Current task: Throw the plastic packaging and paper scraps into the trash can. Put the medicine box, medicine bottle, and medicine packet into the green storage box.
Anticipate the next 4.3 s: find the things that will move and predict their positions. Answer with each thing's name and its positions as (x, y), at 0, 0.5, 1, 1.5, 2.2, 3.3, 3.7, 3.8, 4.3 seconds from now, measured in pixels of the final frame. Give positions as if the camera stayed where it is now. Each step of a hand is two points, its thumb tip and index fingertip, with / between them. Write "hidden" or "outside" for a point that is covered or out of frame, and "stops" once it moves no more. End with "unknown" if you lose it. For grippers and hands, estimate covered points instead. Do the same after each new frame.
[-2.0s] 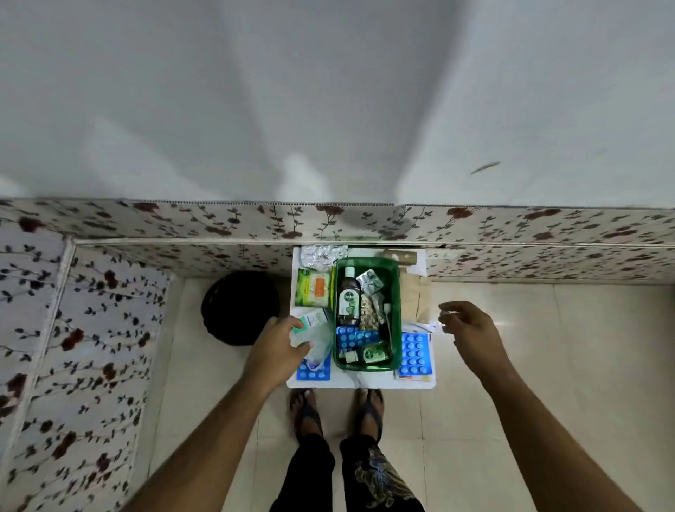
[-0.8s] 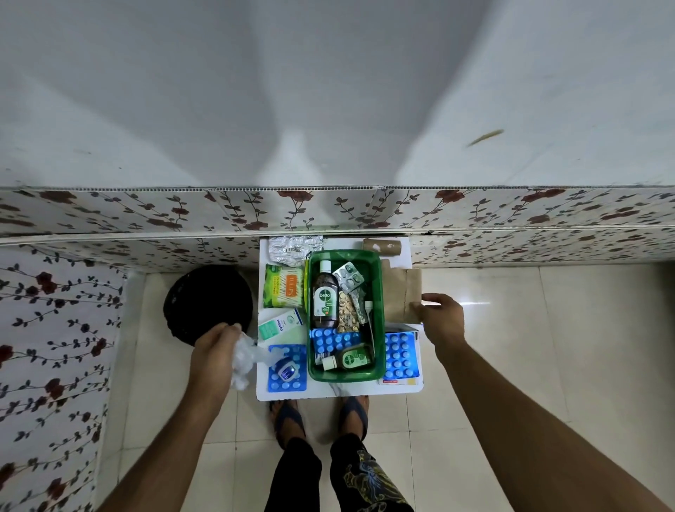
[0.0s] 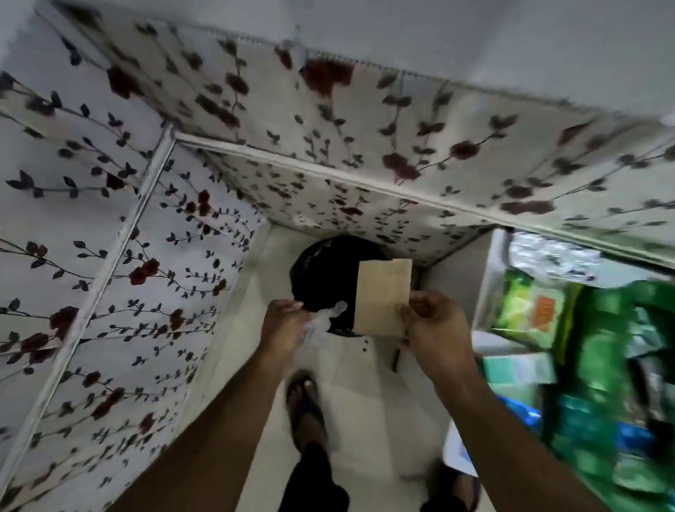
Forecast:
clear plastic wrapper: (320, 324) (327, 295) (316, 282) hidden hidden hidden hidden hidden hidden
brown paper scrap: (382, 298) (353, 291) (342, 292) stops
green and white medicine box: (519, 369) (519, 369) (519, 369) (519, 369) (505, 375) (664, 348) stops
white gauze roll: hidden hidden hidden hidden outside outside (640, 340) (632, 344) (624, 333)
left hand: (313, 319)/(302, 313) (328, 276)/(324, 278) (316, 298)/(322, 296) (483, 380)/(482, 349) (505, 403)/(495, 365) outside (537, 308)/(574, 306) (524, 311)/(550, 309) (508, 318)/(525, 315)
right hand: (400, 305)/(398, 301) (353, 291)/(353, 295) (377, 316)/(372, 310) outside outside outside (674, 351)/outside (665, 352)/(669, 331) (661, 369)/(637, 357)

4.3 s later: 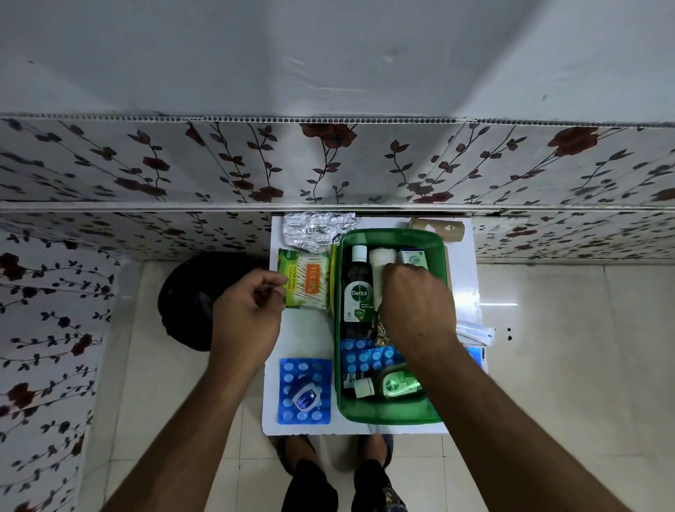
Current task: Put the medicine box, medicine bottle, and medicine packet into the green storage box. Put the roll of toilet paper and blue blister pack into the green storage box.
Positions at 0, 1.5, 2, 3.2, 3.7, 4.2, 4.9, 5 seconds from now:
green cotton swab packet: (305, 280) (403, 351) (401, 363) (390, 362) stops
brown bandage roll: hidden (482, 269) (485, 276) (356, 274) stops
brown bandage roll: (438, 229) (438, 229) (438, 229) (438, 229) (433, 223) (441, 230) (453, 260) (444, 263)
small blue-lidded jar: (306, 396) (306, 396) (306, 396) (306, 396) (308, 396) (316, 330) (394, 317) (394, 318)
left hand: (276, 289)/(287, 282) (403, 355)/(393, 323) (373, 355)/(389, 337) (280, 319)/(294, 308) (317, 410)/(315, 372) (334, 349)/(328, 311) (390, 336)/(381, 332) (392, 333)/(380, 331)
right hand: (400, 291)/(389, 287) (486, 274)/(482, 262) (491, 281)/(483, 268) (403, 262)/(402, 253) (447, 252)/(444, 217) (457, 237)/(466, 232) (461, 262)/(465, 268) (450, 271)/(452, 276)

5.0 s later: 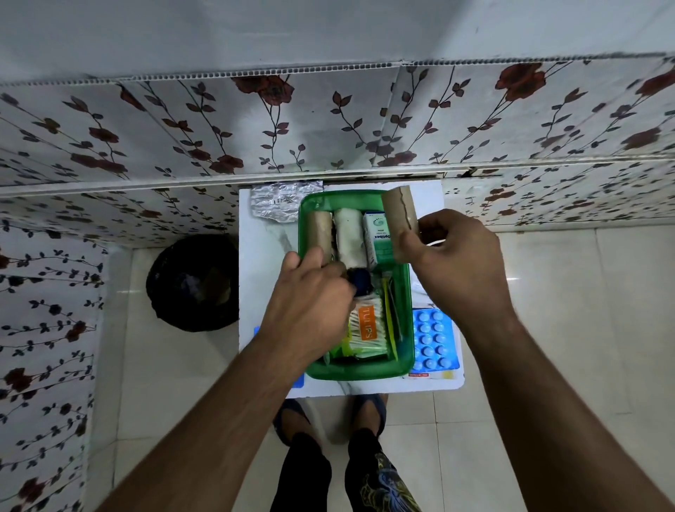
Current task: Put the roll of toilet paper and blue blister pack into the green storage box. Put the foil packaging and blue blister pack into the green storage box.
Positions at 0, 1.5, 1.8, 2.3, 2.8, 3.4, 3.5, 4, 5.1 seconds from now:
brown bandage roll: (401, 221) (349, 240) stops
blue blister pack: (295, 380) (280, 356) (218, 315) (366, 332) stops
slim white sealed packet: (423, 297) (427, 283) (434, 267) (440, 260) (380, 221) (377, 237) stops
silver foil pill strip: (285, 201) (285, 201) (285, 201) (285, 201) (285, 201) (285, 201) (285, 201) (283, 199) (361, 244)
blue blister pack: (435, 340) (435, 340) (435, 340) (435, 340) (435, 340) (435, 340) (435, 340) (433, 339) (447, 319)
left hand: (352, 292)/(342, 293) (266, 351)/(246, 343) (199, 310)/(191, 294) (334, 316)/(354, 293) (284, 275)/(294, 258) (270, 230)/(254, 217) (280, 204)/(248, 197) (291, 198)/(250, 200) (326, 226)/(332, 185)
right hand: (401, 225)/(408, 232) (428, 291)/(428, 274) (433, 274)/(442, 260) (429, 251)/(443, 233) (380, 220)/(396, 230) (443, 257)/(441, 249) (448, 278)/(446, 269) (428, 330)/(430, 294) (469, 304)/(471, 303)

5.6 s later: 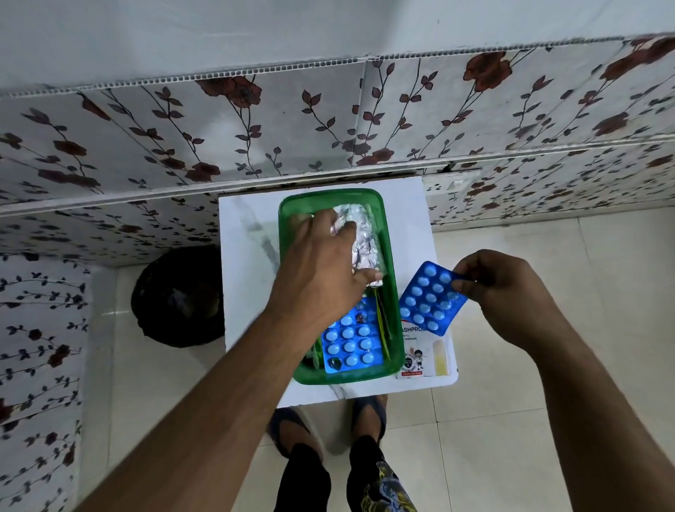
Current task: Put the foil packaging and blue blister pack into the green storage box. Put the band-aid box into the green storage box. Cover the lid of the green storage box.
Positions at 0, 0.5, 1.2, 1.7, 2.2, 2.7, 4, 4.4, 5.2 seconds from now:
blue blister pack: (433, 298) (416, 269) (333, 336) (324, 343) stops
Hansaplast band-aid box: (424, 350) (424, 350) (424, 350) (424, 350) (442, 337) (494, 307) (329, 244) stops
Hansaplast band-aid box: hidden hidden hidden hidden hidden (438, 357) (468, 293) (336, 320) (341, 320)
left hand: (379, 266)/(350, 219) (282, 234)/(283, 215) (238, 287)/(249, 272) (319, 256)/(334, 247) (441, 253)/(460, 250) (477, 279)/(481, 253) (276, 239)/(279, 222) (246, 275)/(256, 262) (288, 296)/(288, 306)
right hand: (457, 283)/(459, 281) (445, 248)/(448, 240) (331, 306)/(327, 293) (435, 325)/(460, 306) (443, 324)/(454, 315) (487, 303)/(490, 298) (502, 261)/(514, 256) (348, 289)/(356, 275) (411, 297)/(405, 304)

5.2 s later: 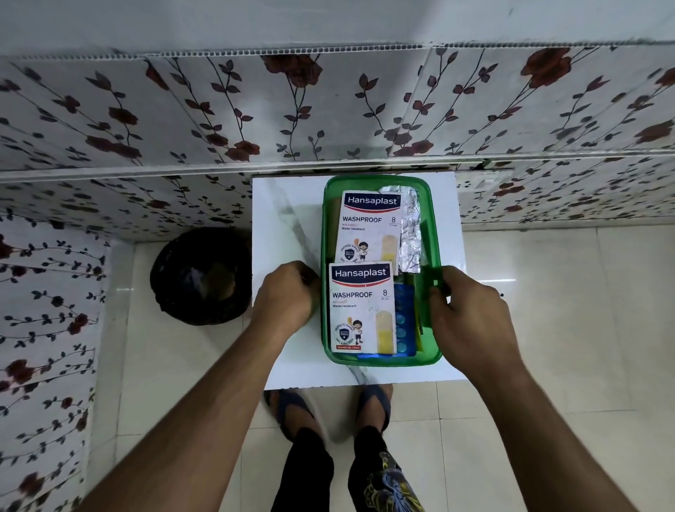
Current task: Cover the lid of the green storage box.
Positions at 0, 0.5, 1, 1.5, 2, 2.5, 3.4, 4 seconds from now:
green lid with yellow label: (317, 287) (243, 265) (345, 242) (346, 274) (364, 276) stops
green storage box: (381, 271) (397, 271) (396, 275) (406, 275) (363, 278) stops
left hand: (316, 280)/(316, 290) (253, 251)/(232, 268) (392, 285)/(365, 284) (310, 239)/(295, 222) (335, 245)/(317, 216) (324, 171)/(336, 181) (336, 259)/(334, 253) (335, 352)/(330, 323)
right hand: (445, 288)/(437, 295) (454, 291)/(445, 292) (419, 286)/(405, 282) (397, 277)/(400, 281) (407, 267)/(423, 245) (413, 178)/(389, 202) (404, 261)/(397, 246) (386, 344)/(399, 295)

